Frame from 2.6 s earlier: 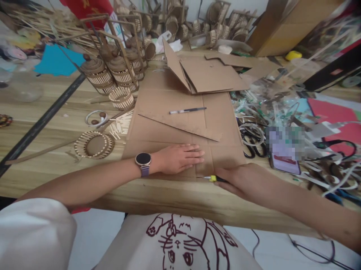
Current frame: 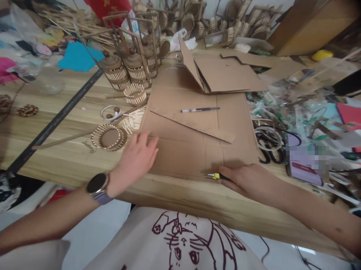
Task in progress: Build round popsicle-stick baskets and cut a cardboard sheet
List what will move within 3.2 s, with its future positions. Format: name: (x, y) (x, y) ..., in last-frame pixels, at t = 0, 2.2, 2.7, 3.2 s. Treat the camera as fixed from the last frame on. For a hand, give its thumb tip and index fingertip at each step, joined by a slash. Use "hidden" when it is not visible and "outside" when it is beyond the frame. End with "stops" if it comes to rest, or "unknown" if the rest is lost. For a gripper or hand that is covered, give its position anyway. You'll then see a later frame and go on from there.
yellow and black utility knife: (219, 176) (182, 176) (192, 178) (205, 179)
left hand: (156, 147)/(156, 138) (174, 159)/(179, 145) stops
right hand: (221, 180)/(221, 178) (203, 178)/(191, 179) (209, 178)/(199, 179) (216, 177)/(206, 176)

